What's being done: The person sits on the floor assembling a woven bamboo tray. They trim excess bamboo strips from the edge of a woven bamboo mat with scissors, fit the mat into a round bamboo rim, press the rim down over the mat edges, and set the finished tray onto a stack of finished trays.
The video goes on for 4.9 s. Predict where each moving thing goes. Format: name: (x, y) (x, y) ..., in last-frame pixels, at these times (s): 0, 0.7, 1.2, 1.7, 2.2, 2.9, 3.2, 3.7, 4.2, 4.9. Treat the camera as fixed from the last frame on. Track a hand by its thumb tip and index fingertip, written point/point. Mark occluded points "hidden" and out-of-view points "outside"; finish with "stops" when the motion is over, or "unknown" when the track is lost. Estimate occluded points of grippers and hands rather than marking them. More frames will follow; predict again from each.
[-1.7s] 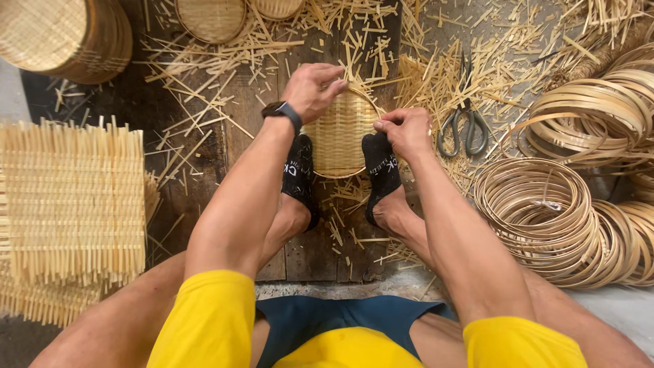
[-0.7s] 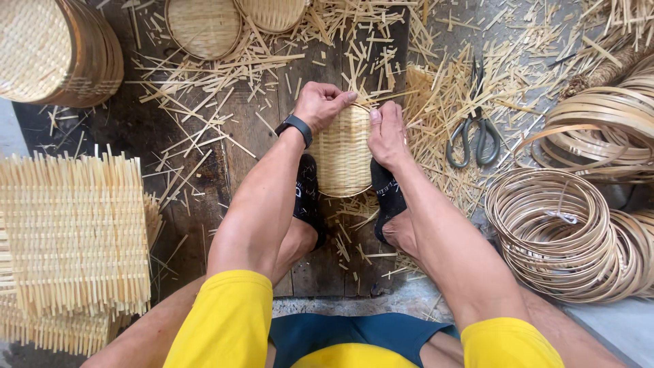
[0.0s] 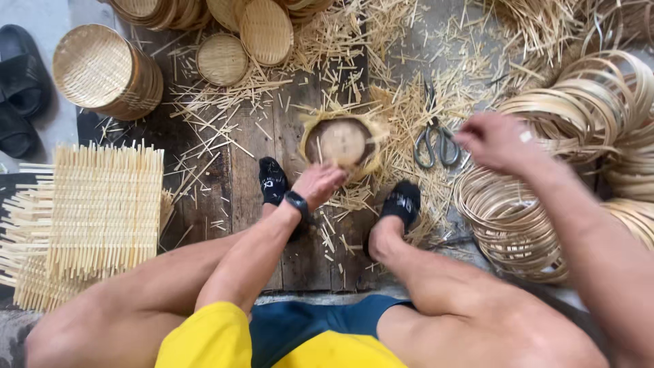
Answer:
round wooden mold: (341, 143) (339, 157) (339, 157) (341, 159) (341, 153) stops
large dark scissors: (433, 125) (433, 125) (433, 125) (433, 125) (433, 125) (433, 125) (433, 125) (432, 134) (406, 146) (381, 143)
thin bamboo hoop: hidden (340, 153) (338, 153) (340, 155) (357, 168) (381, 133) hidden hidden hidden hidden
left hand: (345, 182)/(349, 169) (327, 153)/(305, 151) (336, 157)/(303, 140) (335, 157)/(302, 140) (329, 146)/(323, 148) (355, 159)/(362, 165) (336, 139)/(310, 119) (356, 170)/(339, 127) (350, 181)/(342, 131) (347, 181)/(350, 136)
right hand: (456, 139)/(464, 138) (357, 158)/(371, 149) (335, 140)/(341, 120) (332, 151)/(345, 121) (363, 126)/(361, 123) (401, 103)/(387, 103) (507, 53)/(494, 47) (424, 166)/(441, 153) (406, 164)/(423, 151) (394, 152)/(410, 144)

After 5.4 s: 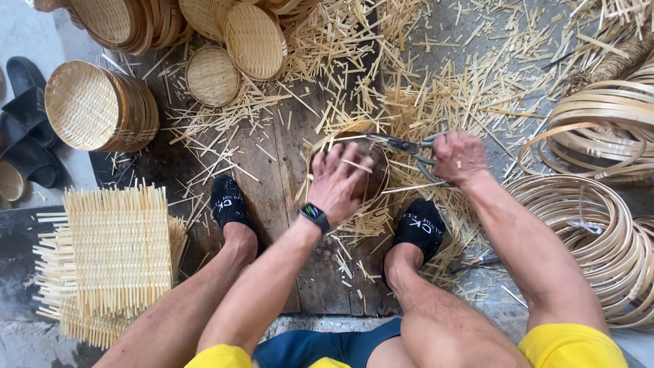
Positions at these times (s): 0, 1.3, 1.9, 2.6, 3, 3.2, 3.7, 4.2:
large dark scissors: (411, 147) (410, 149) (404, 146) (411, 147) (409, 147) (416, 142) (455, 139) (463, 142)
clump of bamboo trimmings: hidden hidden hidden (410, 118) (410, 118) (410, 118) (410, 118) (443, 97)
left hand: (353, 198)/(370, 154) (354, 202)/(362, 152) (357, 204)/(369, 161) (368, 198)/(369, 151) (361, 204)/(376, 159) (354, 207)/(377, 165) (364, 200)/(367, 155) (370, 185)/(342, 144)
right hand: (440, 145)/(446, 148) (427, 145)/(433, 146) (425, 154)/(441, 141) (437, 150)/(445, 146) (435, 151)/(444, 148) (432, 153)/(451, 142) (444, 155)/(466, 166) (464, 163)/(476, 150)

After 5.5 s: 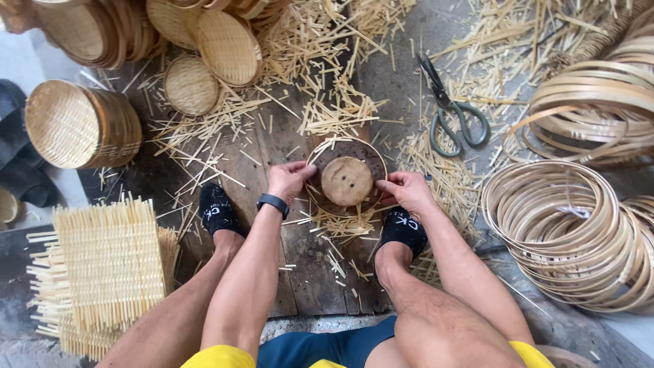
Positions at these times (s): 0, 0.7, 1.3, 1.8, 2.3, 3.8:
round woven bamboo tray: (346, 176) (346, 172) (332, 172) (313, 171) (292, 158) (48, 104)
round wooden mold: (346, 179) (349, 172) (353, 171) (377, 174) (390, 186) (386, 168)
left hand: (315, 163)/(308, 161) (334, 201)/(334, 199) (319, 176)/(313, 152) (274, 140)/(283, 171) (345, 161)/(310, 137) (106, 143)/(93, 124)
right hand: (374, 180)/(374, 180) (374, 186)/(374, 189) (347, 197)/(368, 150) (395, 180)/(376, 160) (422, 199)/(394, 180) (414, 162)/(397, 161)

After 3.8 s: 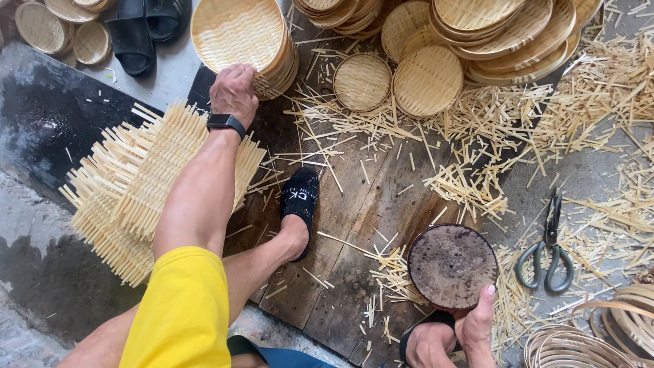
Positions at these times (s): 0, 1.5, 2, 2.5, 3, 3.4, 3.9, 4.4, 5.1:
round woven bamboo tray: (238, 31) (242, 30) (259, 42) (258, 45) (262, 42) (258, 46) (257, 46) (243, 56) (243, 56)
round wooden mold: (452, 266) (425, 221) stops
square woven bamboo mat: (189, 174) (189, 174) (189, 174) (189, 174) (189, 174) (189, 174) (189, 174) (179, 172) (181, 98)
left hand: (248, 88)/(253, 68) (202, 58)/(190, 62) (218, 47)/(213, 42) (211, 42)/(211, 43) (213, 46)/(217, 50) (213, 46)/(215, 50) (218, 53)/(213, 48) (254, 203)/(220, 151) (120, 183)/(135, 178)
right hand: (493, 286)/(468, 268) (410, 179)/(410, 173) (296, 20)/(298, 20) (301, 20)/(305, 24) (299, 15)/(302, 21) (289, 26)/(290, 21) (286, 24)/(291, 28) (465, 194)/(468, 183) (436, 248)/(428, 259)

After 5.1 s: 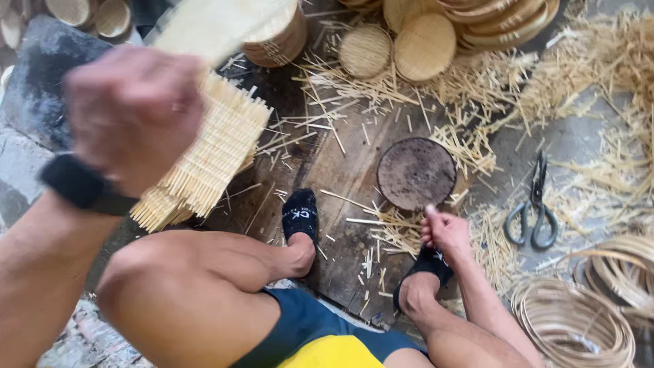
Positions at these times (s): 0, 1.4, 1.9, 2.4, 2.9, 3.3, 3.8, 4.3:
square woven bamboo mat: (220, 22) (424, 188) (416, 191) (421, 188) stops
thin bamboo hoop: hidden hidden hidden (563, 344) outside outside (516, 264) (508, 279)
left hand: (169, 90)/(181, 87) (387, 217)/(415, 206) (378, 226)/(406, 207) (406, 223)/(425, 194) (416, 218)/(426, 191) (440, 223)/(444, 193) (488, 193)/(494, 199) (496, 159)/(467, 212)
right hand: (432, 208)/(424, 221) (445, 207)/(451, 200) (443, 212)/(453, 211) (497, 344)/(531, 346) outside outside (585, 281)/(642, 257) (488, 219)/(495, 206)

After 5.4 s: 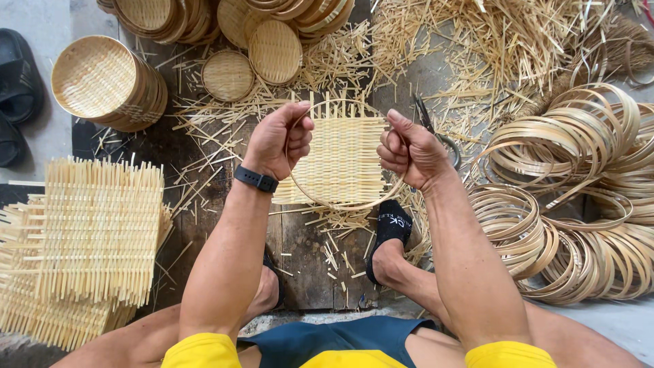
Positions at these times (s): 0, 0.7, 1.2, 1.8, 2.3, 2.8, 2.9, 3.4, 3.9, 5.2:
large dark scissors: (430, 130) (430, 130) (430, 130) (430, 130) (430, 130) (430, 130) (430, 130) (430, 130) (430, 130) (421, 176)
square woven bamboo mat: (335, 159) (335, 159) (335, 159) (335, 159) (335, 159) (338, 153) (339, 153) (330, 163) (328, 162) (338, 174)
thin bamboo hoop: (346, 154) (329, 162) (326, 164) (326, 165) (327, 165) (336, 161) (337, 162) (330, 164) (326, 163) (336, 172)
left hand: (303, 104)/(298, 123) (296, 147)/(293, 143) (289, 154)/(289, 150) (294, 156)/(291, 153) (295, 154)/(292, 150) (330, 126)/(332, 123) (329, 127)/(329, 125) (327, 124)/(326, 128) (339, 147)/(330, 128) (350, 191)/(363, 158)
right hand: (397, 111)/(402, 146) (365, 157)/(368, 149) (362, 157)/(364, 151) (358, 158)/(361, 151) (359, 158)/(362, 152) (321, 202)/(312, 158) (320, 206)/(312, 162) (332, 130)/(332, 128) (423, 97)/(424, 105) (407, 182)/(423, 181)

